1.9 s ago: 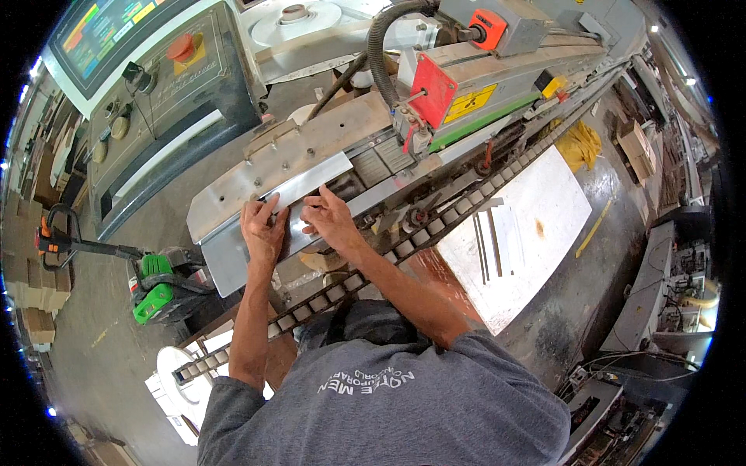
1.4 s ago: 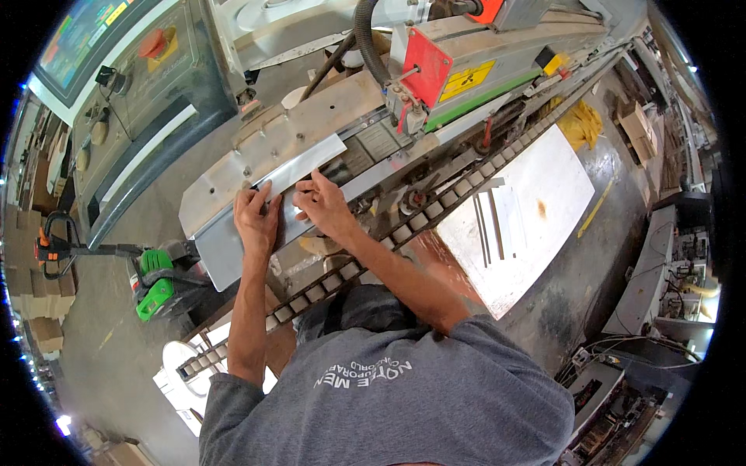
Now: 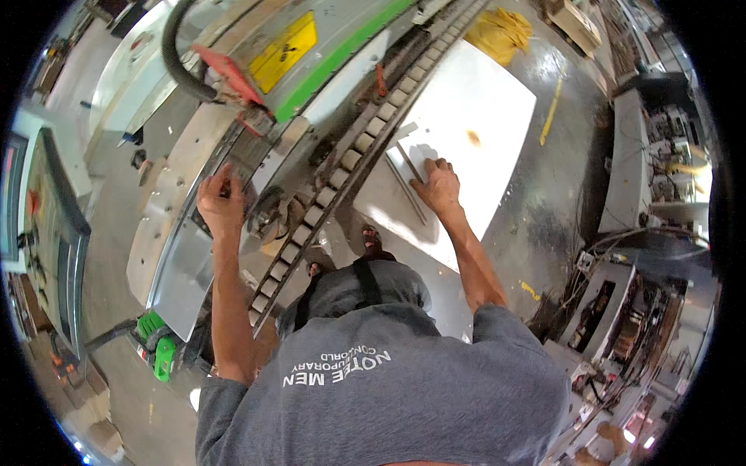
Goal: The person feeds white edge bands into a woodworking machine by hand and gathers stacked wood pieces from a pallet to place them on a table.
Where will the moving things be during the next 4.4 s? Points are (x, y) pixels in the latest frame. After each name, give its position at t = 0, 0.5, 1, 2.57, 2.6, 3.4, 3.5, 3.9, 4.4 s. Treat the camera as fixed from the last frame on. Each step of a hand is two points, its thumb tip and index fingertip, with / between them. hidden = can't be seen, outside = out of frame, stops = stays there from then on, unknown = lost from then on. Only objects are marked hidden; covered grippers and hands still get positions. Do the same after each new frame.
narrow white wood strip: (424, 167) (392, 200) (203, 218) (196, 206) (197, 205) (237, 140) hidden hidden hidden
narrow white wood strip: hidden hidden (407, 185) (407, 185) (407, 185) (407, 185) (407, 185) (400, 173) (305, 198)
left hand: (235, 176)/(227, 166) (286, 231)/(262, 204) (212, 247)/(189, 230) (194, 239)/(180, 233) (195, 238)/(181, 232) (241, 151)/(228, 142) (241, 143)/(228, 132) (247, 189)/(240, 180) (295, 251)/(280, 217)
right hand: (417, 178)/(429, 161) (413, 179)/(414, 179) (225, 227)/(229, 205) (202, 223)/(213, 218) (202, 221)/(215, 216) (304, 183)/(299, 157) (356, 176)/(356, 153) (397, 194)/(415, 167) (305, 215)/(304, 191)

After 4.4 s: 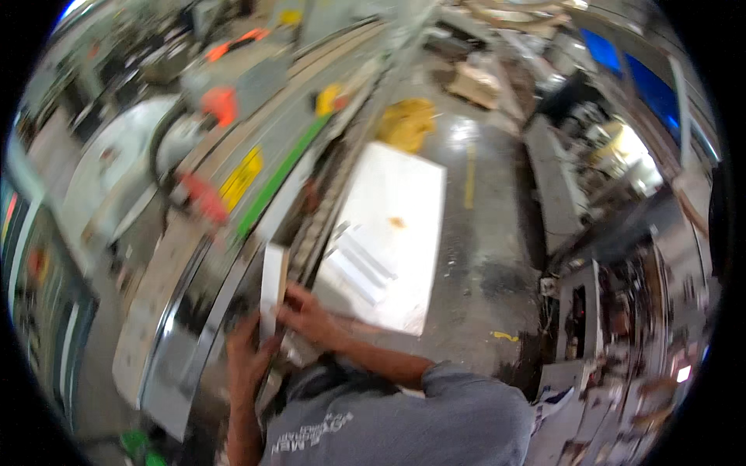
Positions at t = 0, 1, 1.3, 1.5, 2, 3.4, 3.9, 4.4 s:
narrow white wood strip: (273, 291) (175, 319) (174, 320) (175, 320) (181, 300) hidden hidden hidden
narrow white wood strip: (353, 277) (353, 277) (353, 277) (353, 277) (353, 277) (355, 275) (253, 309) (176, 318)
left hand: (271, 339)/(255, 311) (176, 349)/(160, 340) (174, 351)/(160, 343) (175, 352)/(161, 345) (180, 335)/(166, 327) (228, 303)/(221, 294) (273, 347)/(246, 319) (183, 347)/(163, 329)
right hand: (275, 306)/(270, 288) (185, 335)/(190, 311) (185, 337)/(191, 311) (185, 341)/(191, 312) (189, 320)/(195, 296) (354, 285)/(363, 264) (272, 303)/(263, 291) (189, 335)/(191, 323)

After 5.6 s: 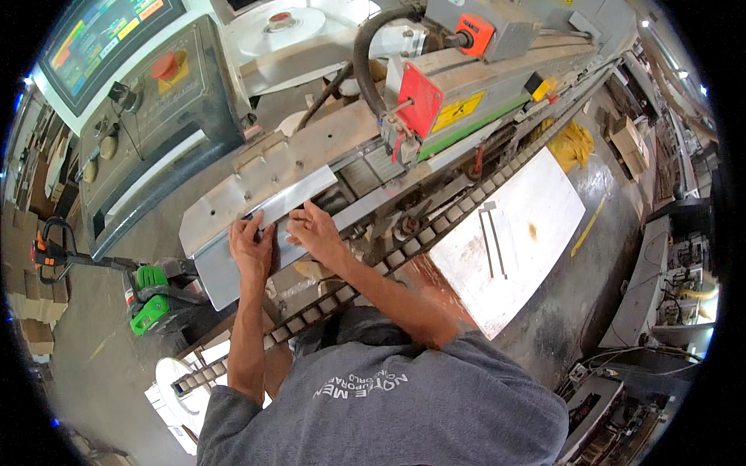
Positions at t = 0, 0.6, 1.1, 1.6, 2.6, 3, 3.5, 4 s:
narrow white wood strip: (293, 197) (346, 165) (384, 144) hidden hidden hidden hidden hidden
narrow white wood strip: (493, 243) (493, 243) (493, 243) (498, 231) (296, 200) (289, 199) (290, 198) (306, 188)
left hand: (271, 227)/(261, 214) (317, 197)/(310, 185) (364, 157)/(357, 145) (345, 201)/(345, 194) (276, 225)/(274, 213) (267, 228)/(255, 214) (266, 230)/(257, 216) (279, 220)/(271, 205)
right hand: (290, 222)/(299, 207) (342, 185)/(346, 187) (453, 218)/(462, 198) (488, 242)/(503, 231) (309, 225)/(317, 203) (296, 218)/(302, 209) (294, 219)/(304, 219) (309, 205)/(319, 209)

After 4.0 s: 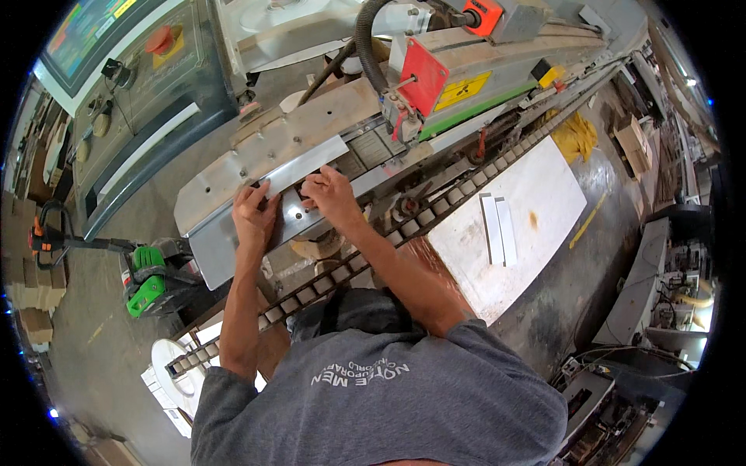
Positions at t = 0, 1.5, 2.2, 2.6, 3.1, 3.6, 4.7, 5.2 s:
narrow white wood strip: (493, 230) (473, 239) (319, 182) (291, 173) (292, 173) (295, 171) hidden hidden
narrow white wood strip: (507, 232) (507, 232) (507, 232) (507, 232) (507, 232) (507, 232) (508, 223) (484, 216)
left hand: (274, 198)/(267, 183) (357, 180)/(356, 168) (299, 214)/(290, 187) (268, 206)/(257, 189) (268, 205)/(258, 188) (268, 203)/(259, 187) (368, 141)/(360, 127) (405, 249)/(400, 209)
right hand: (305, 183)/(316, 187) (462, 245)/(477, 232) (344, 208)/(343, 189) (295, 196)/(309, 176) (294, 195)/(304, 182) (295, 194)/(301, 188) (493, 217)/(511, 206) (486, 220)/(477, 214)

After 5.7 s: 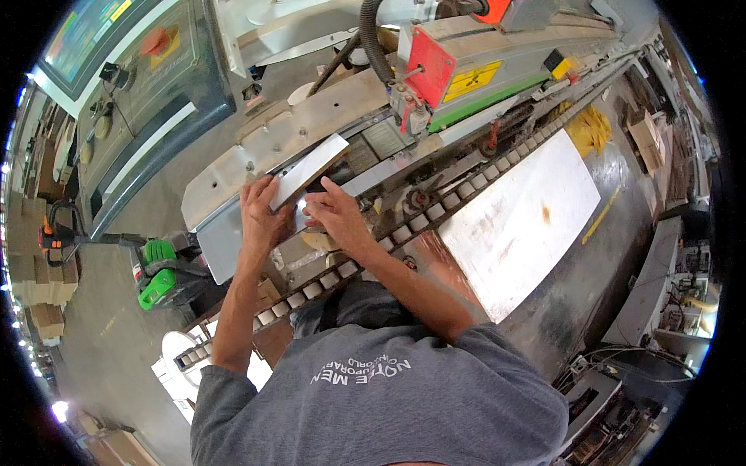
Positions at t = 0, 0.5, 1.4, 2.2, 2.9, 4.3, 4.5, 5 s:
narrow white wood strip: (308, 170) (302, 164) (334, 144) hidden hidden hidden hidden hidden
left hand: (289, 207)/(280, 177) (274, 198)/(267, 183) (299, 182)/(293, 166) (378, 142)/(369, 126) (326, 386)/(324, 385) (471, 423)/(470, 421) (446, 433)/(444, 429) (327, 424)/(335, 419)
right hand: (313, 201)/(323, 178) (293, 197)/(313, 170) (320, 174)/(326, 169) (464, 205)/(469, 174) (426, 447)/outside outside (312, 435)/(304, 423) (297, 382)/(309, 363)

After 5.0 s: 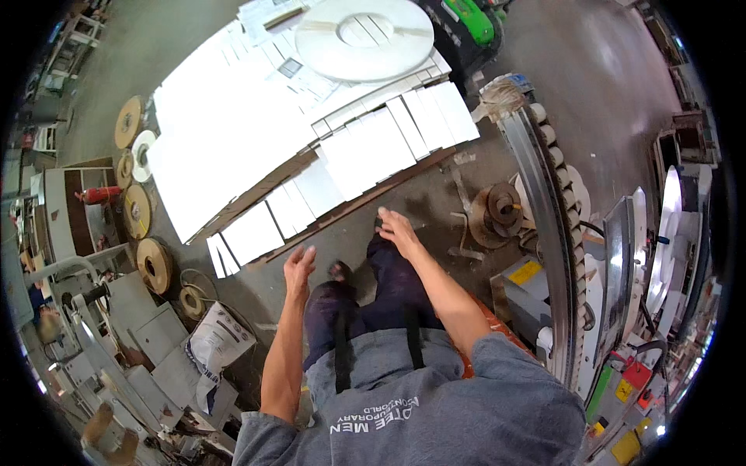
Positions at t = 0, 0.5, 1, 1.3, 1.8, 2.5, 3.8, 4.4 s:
stack of white wood pieces: (346, 163) (347, 163) (342, 165) (344, 165) (339, 172) (335, 179) (323, 182) (317, 185)
left hand: (311, 250)/(303, 248) (348, 175)/(333, 180) (344, 182)/(332, 182) (341, 182)/(331, 184) (327, 187)/(319, 191) (328, 190)/(317, 194) (313, 197)/(311, 198) (302, 207)/(304, 209)
right hand: (383, 212)/(389, 215) (372, 177)/(371, 183) (365, 188)/(364, 188) (370, 184)/(367, 183) (369, 183)/(374, 184) (365, 193)/(366, 196) (341, 199)/(360, 199) (330, 203)/(346, 193)

